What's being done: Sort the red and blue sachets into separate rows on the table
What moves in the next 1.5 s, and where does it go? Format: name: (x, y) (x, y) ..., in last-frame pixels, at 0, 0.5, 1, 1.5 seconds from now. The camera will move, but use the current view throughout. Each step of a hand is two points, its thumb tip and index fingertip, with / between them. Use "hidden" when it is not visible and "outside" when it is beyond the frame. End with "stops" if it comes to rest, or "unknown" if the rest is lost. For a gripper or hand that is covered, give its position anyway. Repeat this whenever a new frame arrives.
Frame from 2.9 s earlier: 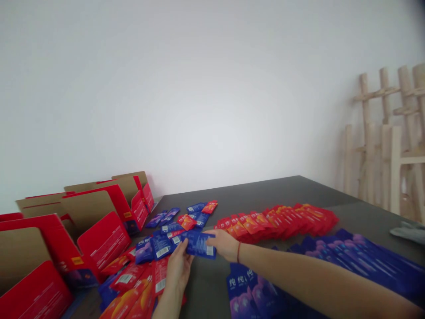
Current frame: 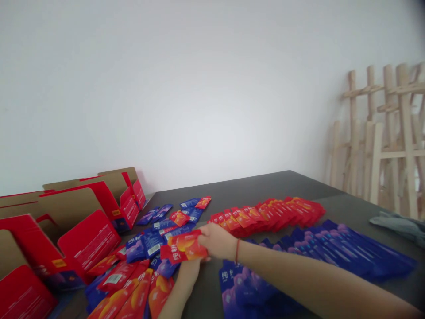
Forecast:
red sachet: hidden (221, 262) (209, 271) (236, 236)

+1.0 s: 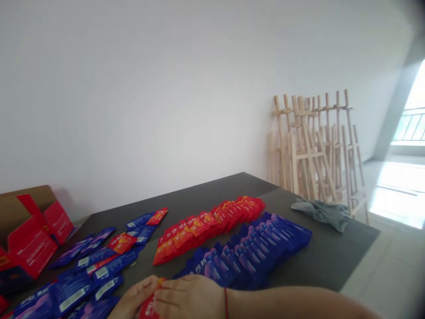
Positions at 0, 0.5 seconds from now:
red sachet: (151, 306) (187, 252)
left hand: (160, 283)/(158, 290) (155, 270)/(158, 274)
right hand: outside/(154, 309) (192, 263)/(179, 250)

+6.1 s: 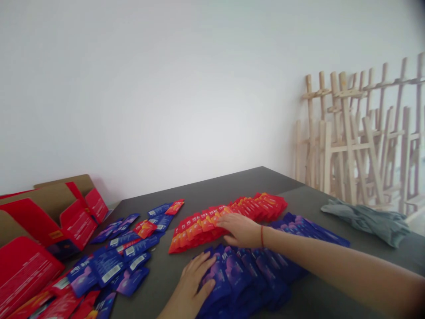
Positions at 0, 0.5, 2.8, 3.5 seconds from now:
right hand: (225, 241)/(217, 229) (221, 285)/(211, 259) (215, 281)/(211, 262) outside/(215, 284)

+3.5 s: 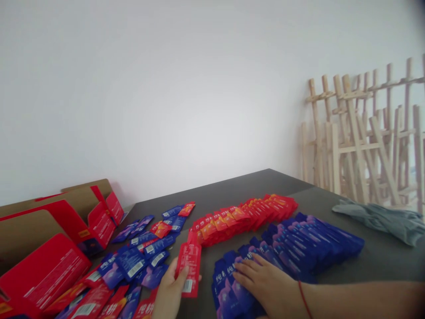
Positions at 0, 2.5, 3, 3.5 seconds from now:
red sachet: (189, 264) (190, 239) (179, 233) (193, 240)
left hand: (191, 262)/(189, 257) (191, 259)/(191, 240) (175, 241)/(176, 236) (192, 254)/(192, 241)
right hand: outside/(232, 280) (194, 246)/(194, 243) (180, 225)/(179, 217) (179, 230)/(180, 223)

